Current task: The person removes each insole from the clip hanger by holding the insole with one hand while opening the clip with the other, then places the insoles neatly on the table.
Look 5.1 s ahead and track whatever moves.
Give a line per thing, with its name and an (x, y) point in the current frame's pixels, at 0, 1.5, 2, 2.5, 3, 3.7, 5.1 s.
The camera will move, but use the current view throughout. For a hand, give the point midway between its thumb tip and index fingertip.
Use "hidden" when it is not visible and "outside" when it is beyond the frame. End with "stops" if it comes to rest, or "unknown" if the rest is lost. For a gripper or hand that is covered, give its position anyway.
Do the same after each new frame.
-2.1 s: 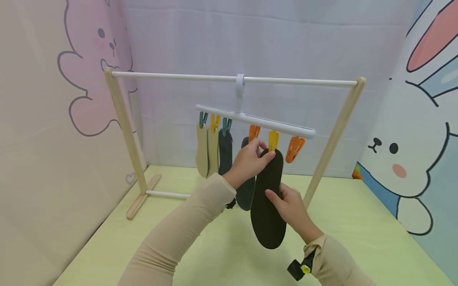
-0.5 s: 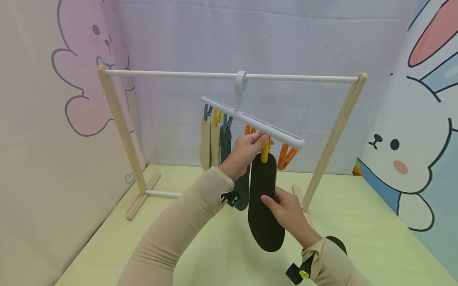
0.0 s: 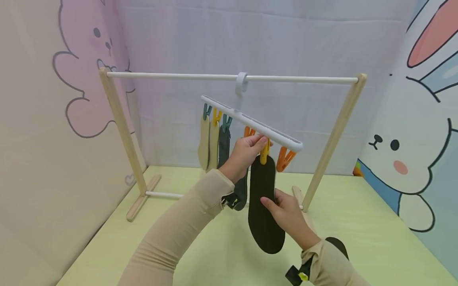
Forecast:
black insole: (265, 205) (266, 210) (265, 211) (266, 213) (268, 215) (277, 224) (287, 235)
left hand: (269, 139) (267, 142) (266, 140) (266, 142) (265, 139) (264, 146) (259, 148)
right hand: (259, 199) (260, 205) (260, 206) (261, 208) (262, 211) (273, 221) (281, 226)

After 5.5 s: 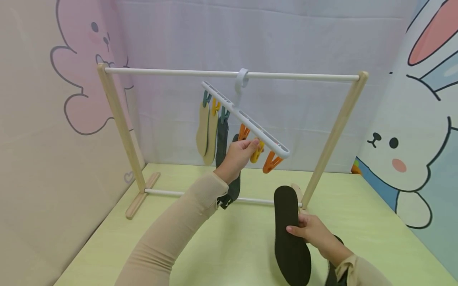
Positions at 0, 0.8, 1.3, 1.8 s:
black insole: (290, 235) (298, 240) (302, 244) (306, 250)
right hand: (285, 226) (294, 228) (298, 230) (303, 238)

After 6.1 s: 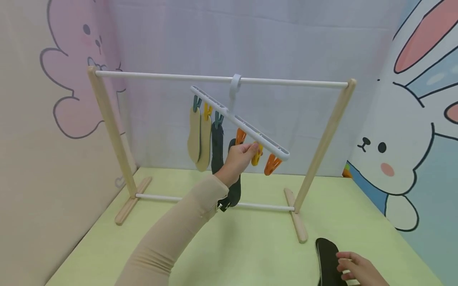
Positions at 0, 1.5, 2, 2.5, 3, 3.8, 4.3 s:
white clip hanger: (240, 123) (246, 115) (252, 117) (258, 119) (261, 119) stops
dark blue-gray insole: (234, 185) (259, 167) (261, 181) (263, 188) (263, 188) (262, 192) (265, 193)
left hand: (260, 149) (255, 132) (257, 143) (258, 147) (260, 149) (261, 147) (260, 131)
right hand: (337, 260) (329, 259) (316, 241) (284, 214) (275, 201) (259, 174) (257, 174)

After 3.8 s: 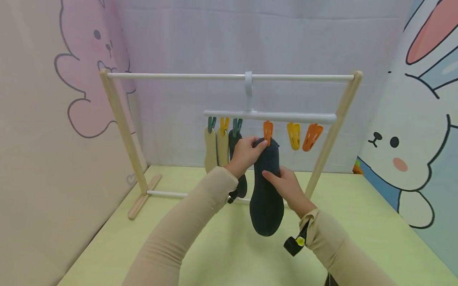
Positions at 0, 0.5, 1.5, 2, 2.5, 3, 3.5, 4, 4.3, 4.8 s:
white clip hanger: (266, 116) (267, 116) (258, 118) (256, 118) (254, 119) (252, 120) (251, 120) stops
dark blue-gray insole: (267, 188) (269, 189) (263, 194) (262, 195) (261, 191) (259, 192) (261, 194) (263, 197) (265, 198) (269, 201)
left hand: (265, 143) (264, 127) (266, 130) (263, 127) (261, 126) (259, 129) (259, 129) (258, 130) stops
right hand: (263, 170) (261, 170) (256, 172) (254, 173) (254, 172) (253, 175) (254, 177) (257, 182) (259, 183) (263, 188)

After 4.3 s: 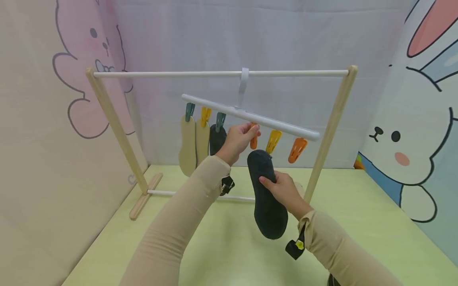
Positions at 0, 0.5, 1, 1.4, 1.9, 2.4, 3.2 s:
dark blue-gray insole: (267, 195) (271, 198) (275, 199) (279, 203) (288, 207) (290, 213) (304, 227)
left hand: (259, 129) (256, 128) (253, 131) (249, 131) stops
right hand: (261, 180) (264, 185) (269, 190) (271, 192) (282, 197) (283, 202) (295, 202)

